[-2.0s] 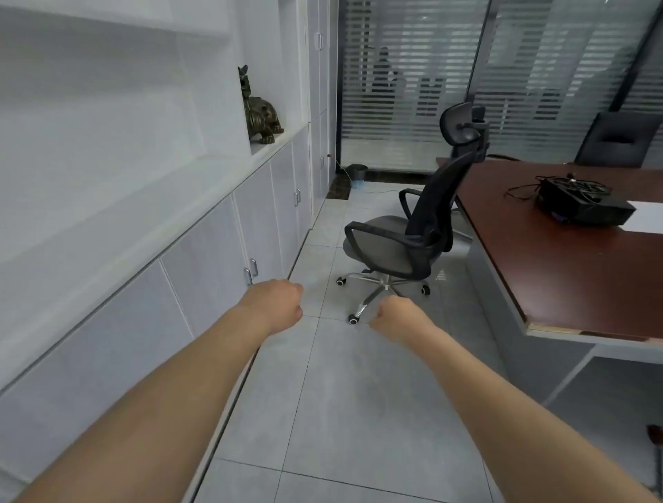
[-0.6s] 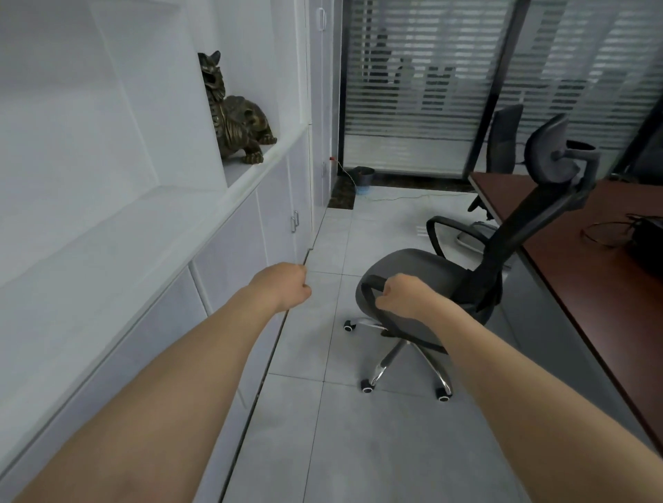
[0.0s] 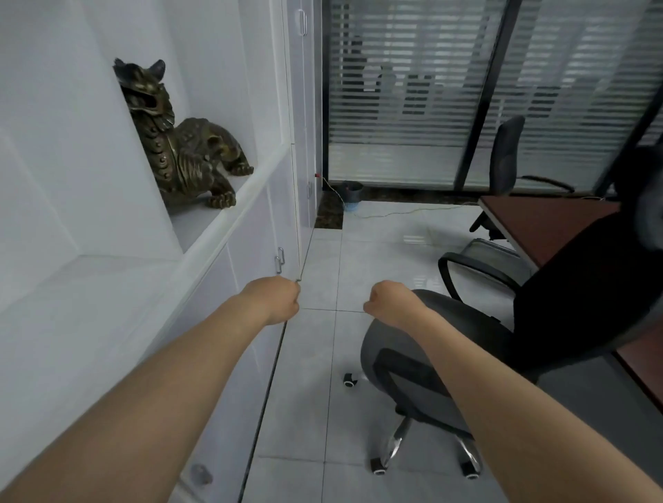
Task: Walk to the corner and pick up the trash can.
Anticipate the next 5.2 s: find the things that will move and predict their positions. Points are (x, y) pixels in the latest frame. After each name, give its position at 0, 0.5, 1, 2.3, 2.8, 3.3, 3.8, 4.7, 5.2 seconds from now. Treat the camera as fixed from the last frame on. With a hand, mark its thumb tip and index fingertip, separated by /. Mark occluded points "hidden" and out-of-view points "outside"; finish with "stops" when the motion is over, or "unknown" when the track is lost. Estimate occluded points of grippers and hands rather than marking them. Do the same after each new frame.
left hand: (292, 295)/(286, 298) (310, 228)/(306, 235) (324, 186)/(320, 192) (354, 129)/(352, 132) (360, 121)/(359, 123) (363, 118)/(361, 120) (357, 119)/(355, 121) (348, 148)/(347, 149) (346, 171)/(345, 171)
right hand: (371, 305)/(378, 312) (365, 232)/(369, 240) (365, 196)/(367, 198) (378, 136)/(380, 139) (379, 128)/(381, 131) (380, 124)/(381, 125) (372, 124)/(373, 124) (364, 150)/(365, 152) (363, 172)/(363, 174)

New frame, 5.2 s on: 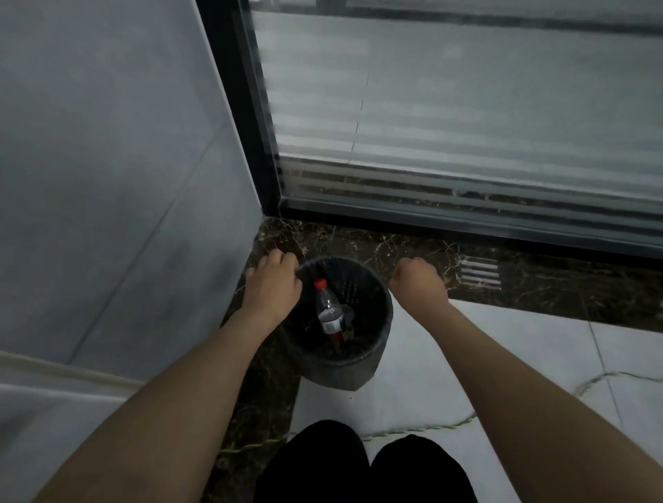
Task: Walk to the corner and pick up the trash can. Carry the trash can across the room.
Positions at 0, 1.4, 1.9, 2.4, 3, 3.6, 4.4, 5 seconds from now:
blue trash can with black liner: (336, 318) (335, 319) (335, 316) (339, 308) (403, 265) hidden hidden hidden
left hand: (296, 273)/(295, 261) (281, 292)/(269, 283) (286, 298)/(275, 286) (288, 289)/(279, 276) (322, 202)/(319, 191) unknown
right hand: (396, 277)/(399, 276) (383, 296)/(401, 290) (377, 297)/(375, 292) (379, 298)/(377, 292) (495, 251)/(483, 249) unknown

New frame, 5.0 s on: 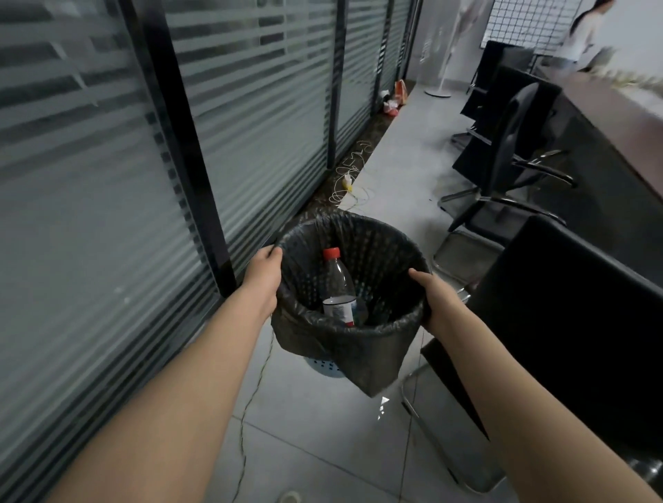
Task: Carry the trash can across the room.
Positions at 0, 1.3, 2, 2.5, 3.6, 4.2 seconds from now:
blue trash can with black liner: (350, 294) (384, 142) (407, 105) (418, 88) (431, 67) (430, 60)
left hand: (278, 247)/(282, 245) (354, 114)/(354, 118) (384, 84)/(385, 88) (397, 69)/(397, 73) (415, 54)/(416, 58) (415, 48)/(415, 51)
right hand: (406, 273)/(401, 274) (416, 133)/(416, 138) (432, 98)/(431, 100) (439, 80)/(437, 86) (447, 61)/(446, 65) (444, 54)/(444, 58)

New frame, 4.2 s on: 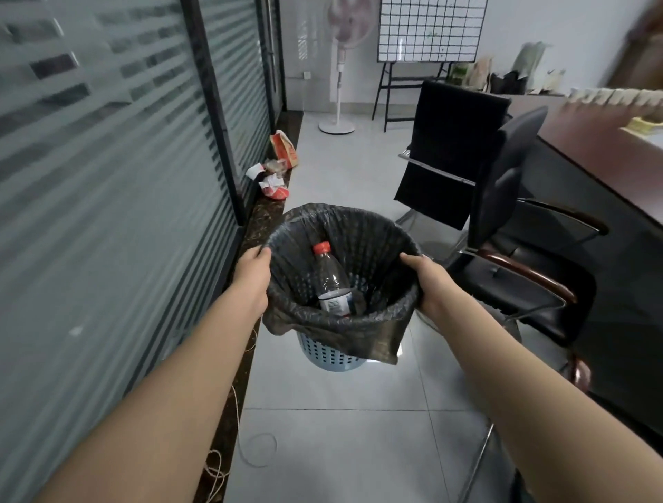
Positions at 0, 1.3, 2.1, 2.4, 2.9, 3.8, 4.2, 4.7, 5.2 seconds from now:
blue trash can with black liner: (342, 283) (325, 152) (334, 115) (327, 108) (322, 93) (337, 76) (342, 71) (361, 65) (379, 61)
left hand: (266, 247)/(272, 244) (285, 125)/(286, 129) (302, 100)/(304, 103) (298, 93)/(299, 96) (297, 79)/(298, 83) (317, 65)/(318, 69) (325, 59)/(326, 63) (347, 54)/(349, 56) (367, 51)/(369, 55)
right hand: (397, 257)/(393, 256) (355, 137)/(354, 146) (355, 102)/(354, 110) (347, 96)/(347, 102) (340, 82)/(340, 88) (352, 68)/(352, 73) (357, 64)/(356, 68) (375, 59)/(374, 64) (392, 55)/(392, 60)

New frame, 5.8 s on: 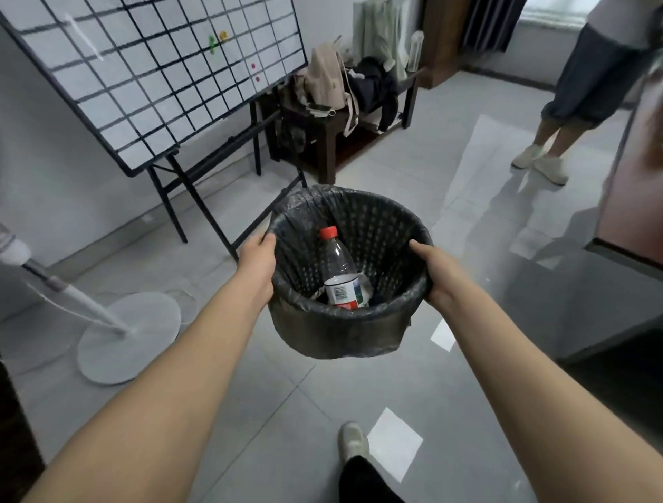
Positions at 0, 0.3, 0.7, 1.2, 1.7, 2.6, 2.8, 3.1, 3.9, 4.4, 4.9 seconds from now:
blue trash can with black liner: (348, 270) (375, 210) (407, 163) (424, 119) (451, 87) (461, 41) (461, 38) (465, 30) (467, 16) (480, 13) (490, 6)
left hand: (272, 233)/(281, 233) (313, 176)/(316, 178) (359, 130)/(363, 135) (391, 87)/(396, 93) (421, 61)/(423, 67) (435, 26)/(438, 31) (435, 25)/(440, 26) (441, 17)/(444, 20) (447, 4)/(447, 9) (461, 2)/(462, 8) outside/(470, 3)
right hand: (406, 245)/(398, 246) (425, 188)/(418, 190) (452, 145)/(444, 152) (464, 106)/(458, 114) (484, 72)/(478, 82) (485, 30)/(482, 41) (484, 27)/(481, 36) (486, 19)/(482, 30) (486, 5)/(483, 14) (498, 2)/(496, 10) outside/(504, 3)

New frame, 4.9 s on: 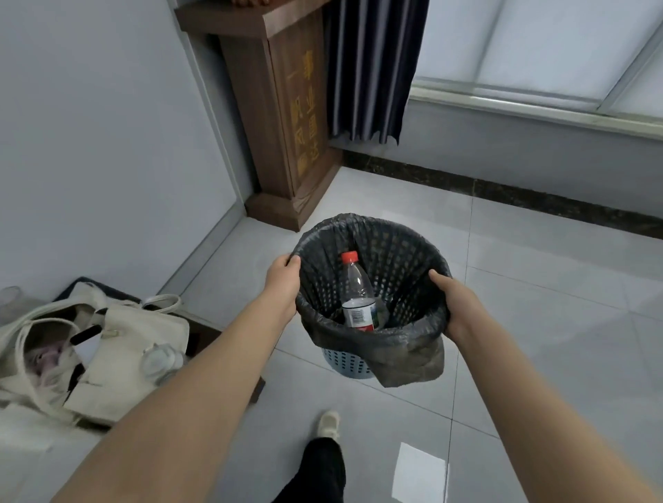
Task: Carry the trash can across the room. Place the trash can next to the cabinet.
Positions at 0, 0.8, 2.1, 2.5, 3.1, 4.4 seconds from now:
blue trash can with black liner: (371, 295) (370, 171) (355, 154) (353, 178) (344, 198) (345, 202)
left hand: (295, 255)/(302, 254) (321, 145)/(323, 149) (326, 137)/(325, 141) (328, 164)/(326, 166) (323, 188)/(320, 189) (325, 191)/(318, 190)
right hand: (426, 273)/(420, 278) (406, 147)/(404, 158) (377, 139)/(376, 144) (371, 168)/(370, 171) (361, 191)/(360, 192) (360, 195)/(375, 192)

